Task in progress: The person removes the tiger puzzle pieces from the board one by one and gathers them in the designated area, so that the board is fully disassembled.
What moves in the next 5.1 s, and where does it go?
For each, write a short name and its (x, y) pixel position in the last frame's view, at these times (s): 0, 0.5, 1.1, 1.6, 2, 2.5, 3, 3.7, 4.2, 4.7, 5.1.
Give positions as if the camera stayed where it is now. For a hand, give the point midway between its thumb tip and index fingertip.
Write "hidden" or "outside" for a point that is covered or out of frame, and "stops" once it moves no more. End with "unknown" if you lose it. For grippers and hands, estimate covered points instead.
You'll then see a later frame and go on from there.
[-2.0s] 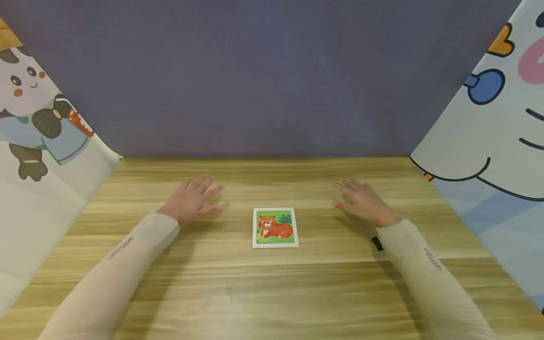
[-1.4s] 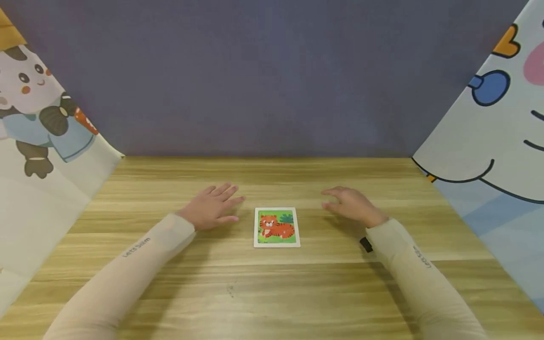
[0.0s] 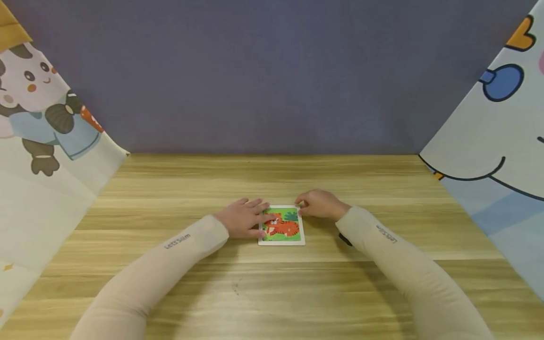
green puzzle piece with teal leaves: (291, 213) (291, 213) (291, 213) (291, 213) (291, 213) (291, 213) (290, 214) (289, 213) (288, 213) (292, 211) (297, 203)

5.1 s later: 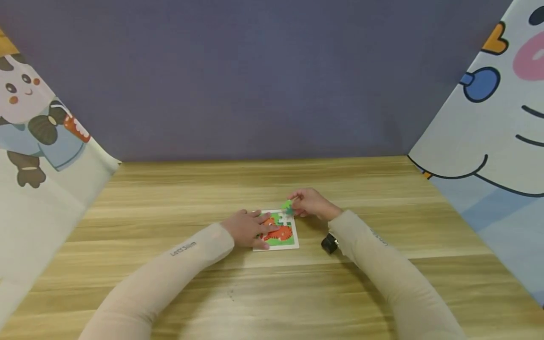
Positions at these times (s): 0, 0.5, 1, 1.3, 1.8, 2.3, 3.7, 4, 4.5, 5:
green puzzle piece with teal leaves: (288, 207) (297, 204) (310, 202) (314, 201) (320, 199) (323, 200) stops
right hand: (292, 204) (302, 199) (315, 197) (320, 196) (327, 195) (331, 196) (332, 200) (331, 200) (329, 201) (320, 204)

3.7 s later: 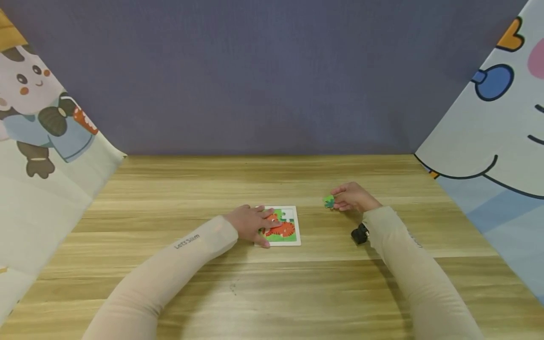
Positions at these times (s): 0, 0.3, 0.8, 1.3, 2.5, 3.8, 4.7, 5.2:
right hand: (336, 198) (335, 198) (333, 199) (324, 202) (296, 219) (294, 226) (295, 222) (295, 221)

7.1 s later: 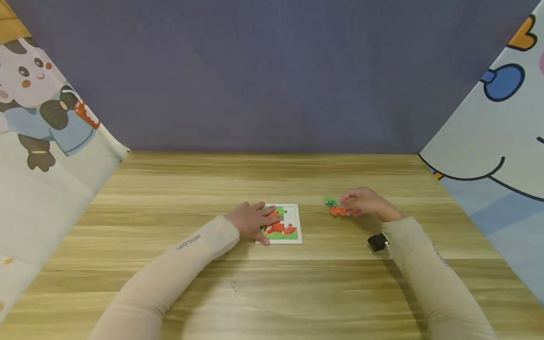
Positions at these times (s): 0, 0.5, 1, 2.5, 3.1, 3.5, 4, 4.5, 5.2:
right hand: (345, 205) (347, 209) (345, 210) (340, 214) (327, 213) (319, 216) (310, 220) (303, 222) (295, 224)

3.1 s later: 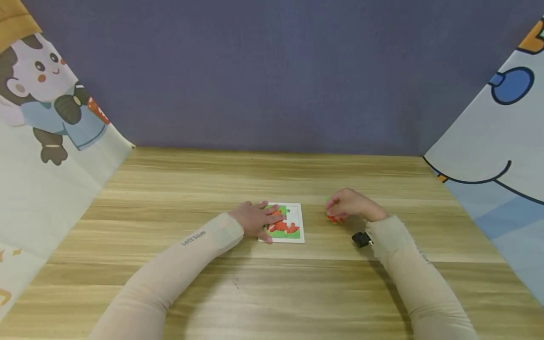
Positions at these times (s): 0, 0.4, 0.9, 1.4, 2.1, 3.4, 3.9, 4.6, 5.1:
right hand: (330, 214) (323, 216) (314, 219) (306, 222) (298, 224) stops

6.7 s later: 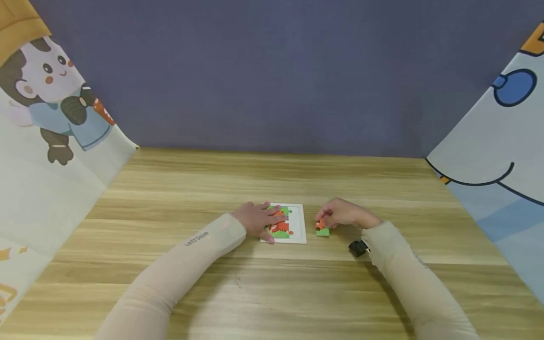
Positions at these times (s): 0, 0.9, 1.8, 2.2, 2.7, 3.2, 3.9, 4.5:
orange and green corner puzzle piece: (322, 229) (330, 230) (343, 232) (345, 233) (347, 236) (345, 234) (345, 234) hidden
right hand: (322, 225) (331, 228) (344, 227) (347, 227) (348, 231) (341, 225) (313, 215) (296, 213)

